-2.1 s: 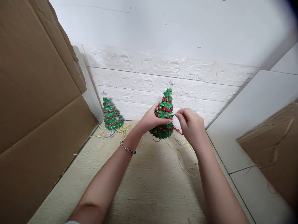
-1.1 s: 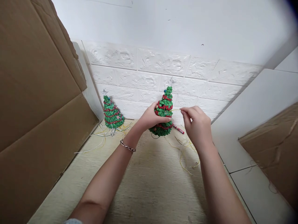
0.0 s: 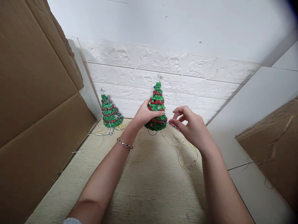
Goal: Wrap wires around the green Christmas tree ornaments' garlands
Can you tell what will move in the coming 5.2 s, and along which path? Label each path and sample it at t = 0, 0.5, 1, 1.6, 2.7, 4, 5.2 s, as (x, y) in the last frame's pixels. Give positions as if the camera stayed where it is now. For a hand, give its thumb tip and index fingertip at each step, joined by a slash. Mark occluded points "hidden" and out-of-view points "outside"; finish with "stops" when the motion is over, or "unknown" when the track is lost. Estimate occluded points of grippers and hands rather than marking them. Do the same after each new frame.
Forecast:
green Christmas tree ornament with red garland: (156, 110) (160, 112) (165, 116) (169, 125) (185, 129) (178, 129) (156, 108)
thin yellow and white wire: (172, 116) (171, 114) (173, 112) hidden hidden hidden (181, 110)
left hand: (165, 113)/(158, 103) (169, 116)/(161, 104) (173, 121)/(169, 108) (173, 130)/(179, 117) (184, 128)/(187, 128) (177, 132)/(185, 121) (151, 103)/(163, 104)
right hand: (170, 120)/(173, 115) (172, 115)/(172, 117) (174, 113)/(172, 115) (181, 108)/(177, 102) (183, 109)/(189, 117) (191, 104)/(179, 107) (176, 114)/(177, 116)

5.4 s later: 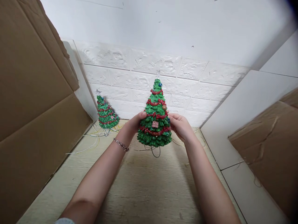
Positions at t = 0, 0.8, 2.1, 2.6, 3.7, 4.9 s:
green Christmas tree ornament with red garland: (155, 118) (161, 136) (157, 122) stops
left hand: (150, 111)/(164, 111) (153, 135)/(176, 129) (160, 124)/(163, 119) stops
right hand: (165, 116)/(164, 118) (172, 114)/(171, 110) (171, 117)/(166, 116) (168, 117)/(163, 118) (169, 115)/(165, 111) (169, 115)/(165, 117)

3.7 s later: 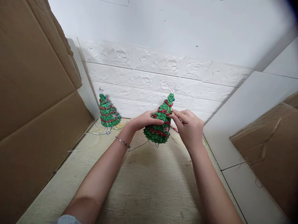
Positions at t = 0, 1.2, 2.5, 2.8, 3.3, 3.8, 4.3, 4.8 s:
green Christmas tree ornament with red garland: (160, 123) (160, 121) (160, 120) (160, 120) (161, 121) (161, 121) (159, 115) (160, 116)
left hand: (165, 123)/(167, 118) (164, 121)/(167, 117) (165, 121)/(167, 117) (166, 121)/(167, 117) (166, 122)/(167, 118) (167, 123)/(168, 117) (166, 115)/(166, 111) (168, 118)/(166, 114)
right hand: (172, 114)/(168, 110) (172, 114)/(168, 116) (173, 115)/(170, 117) (173, 116)/(169, 117) (170, 116)/(166, 118) (173, 117)/(172, 112) (169, 118)/(173, 107) (176, 114)/(174, 116)

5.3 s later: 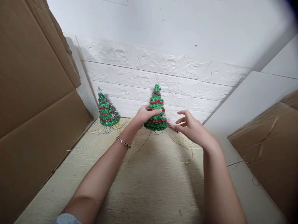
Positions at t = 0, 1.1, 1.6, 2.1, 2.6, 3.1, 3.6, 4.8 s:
green Christmas tree ornament with red garland: (156, 111) (157, 115) (160, 117) (163, 118) (163, 120) (161, 121) (161, 120) (163, 121)
thin yellow and white wire: (175, 119) (180, 110) (175, 113) (181, 109) (183, 116) (182, 115) (169, 114) (178, 113)
left hand: (163, 111)/(161, 109) (165, 115)/(163, 113) (168, 118)/(166, 114) (169, 118)/(171, 114) (171, 120)/(171, 118) (169, 120)/(169, 118) (169, 119)/(169, 116) (171, 122)/(171, 118)
right hand: (172, 125)/(175, 115) (185, 112)/(183, 115) (178, 114)/(177, 118) (172, 117)/(180, 105) (175, 113)/(173, 113) (174, 112)/(172, 113) (168, 115)/(168, 116) (183, 107)/(179, 116)

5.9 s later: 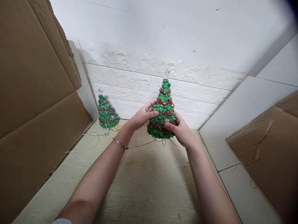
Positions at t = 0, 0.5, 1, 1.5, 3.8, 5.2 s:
green Christmas tree ornament with red garland: (163, 113) (166, 110) (160, 108) (165, 110) hidden (145, 106)
left hand: (160, 113)/(163, 104) (164, 112)/(168, 109) (170, 118)/(169, 109) (161, 106)/(166, 109) unknown
right hand: (163, 124)/(164, 109) (160, 120)/(175, 106) (155, 124)/(171, 105) (165, 122)/(173, 104) (182, 114)/(181, 116) (180, 123)/(180, 126)

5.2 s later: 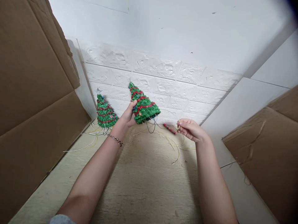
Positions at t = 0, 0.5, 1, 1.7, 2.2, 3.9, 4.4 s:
green Christmas tree ornament with red garland: (143, 106) (158, 113) (167, 115) (169, 112) (164, 109) (142, 124) (135, 125)
thin yellow and white wire: (180, 136) (189, 120) (194, 123) (201, 120) (175, 137) (182, 119) (177, 120)
left hand: (138, 99)/(142, 105) (152, 111)/(162, 114) (163, 114)/(163, 105) (163, 114)/(167, 109) (159, 110)/(166, 108) (131, 118)/(151, 114) (123, 118)/(145, 115)
right hand: (178, 123)/(178, 125) (175, 110)/(175, 113) (185, 112)/(181, 114) (186, 114)/(183, 117) (162, 122)/(162, 122) (163, 119)/(162, 119) (156, 124)/(156, 124)

